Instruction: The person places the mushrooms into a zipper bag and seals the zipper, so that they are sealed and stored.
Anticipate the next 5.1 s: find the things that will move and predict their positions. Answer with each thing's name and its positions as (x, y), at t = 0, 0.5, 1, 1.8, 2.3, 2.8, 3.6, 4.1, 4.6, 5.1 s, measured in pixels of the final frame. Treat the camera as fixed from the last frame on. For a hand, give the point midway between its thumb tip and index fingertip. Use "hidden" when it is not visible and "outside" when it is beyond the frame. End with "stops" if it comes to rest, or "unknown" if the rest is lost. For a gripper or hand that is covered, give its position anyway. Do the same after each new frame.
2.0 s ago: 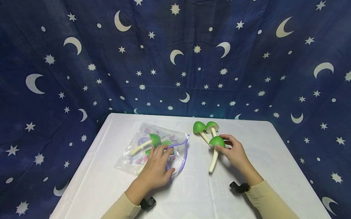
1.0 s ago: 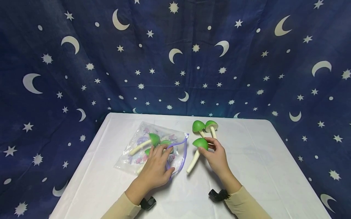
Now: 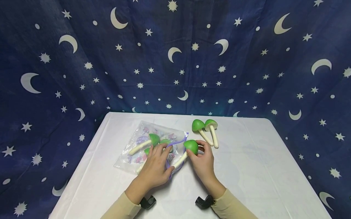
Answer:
green-capped toy mushroom: (186, 153) (181, 155) (176, 156) (175, 156) (174, 157) (175, 156) (171, 153) (169, 149) (167, 146) (163, 144)
right hand: (193, 146) (185, 150) (179, 151) (178, 152) (180, 152) (181, 153) (179, 154) (179, 153) (178, 154) (176, 156)

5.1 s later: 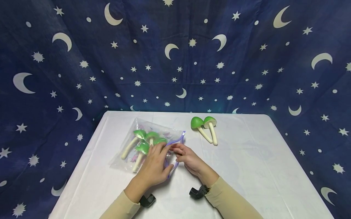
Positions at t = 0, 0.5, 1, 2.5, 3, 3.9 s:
right hand: (174, 154) (176, 151) (179, 151) (202, 134) (214, 128) (219, 121)

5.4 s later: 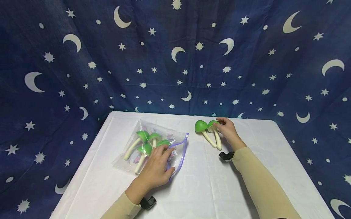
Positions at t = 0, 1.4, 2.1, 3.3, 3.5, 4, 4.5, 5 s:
green-capped toy mushroom: (216, 131) (217, 136) (214, 143) (189, 158) (186, 157) (184, 154) (183, 152) (183, 151)
right hand: (216, 121) (218, 126) (214, 132) (190, 146) (188, 145) (190, 144) stops

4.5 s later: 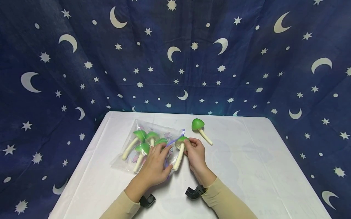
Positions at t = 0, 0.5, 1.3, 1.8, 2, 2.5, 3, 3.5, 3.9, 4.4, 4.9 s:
green-capped toy mushroom: (180, 150) (180, 149) (175, 152) (173, 152) (173, 152) stops
right hand: (187, 140) (188, 140) (180, 146) (179, 149) (178, 149) (178, 149) (178, 149) (177, 148) (175, 148) stops

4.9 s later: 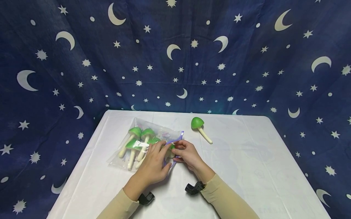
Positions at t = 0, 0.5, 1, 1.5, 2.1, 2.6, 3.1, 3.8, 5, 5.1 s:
green-capped toy mushroom: (170, 150) (171, 148) (170, 146) (170, 146) (170, 145) (169, 144) (171, 142) (167, 137) stops
right hand: (173, 149) (176, 145) (178, 145) (175, 145) (176, 144) (174, 144) (176, 142) (177, 144) (197, 135) (200, 133)

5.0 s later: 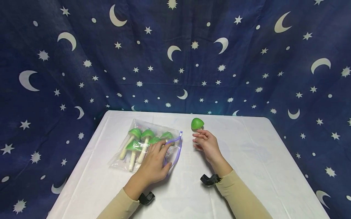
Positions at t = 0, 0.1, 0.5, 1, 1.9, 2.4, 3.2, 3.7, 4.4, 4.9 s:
green-capped toy mushroom: (198, 126) (198, 126) (198, 126) (198, 126) (199, 129) (199, 129) (198, 135) (195, 143) (187, 152) (181, 155)
right hand: (197, 135) (200, 134) (208, 128) (209, 123) (201, 122) (201, 123) (201, 127) (197, 135) (189, 145) (184, 146)

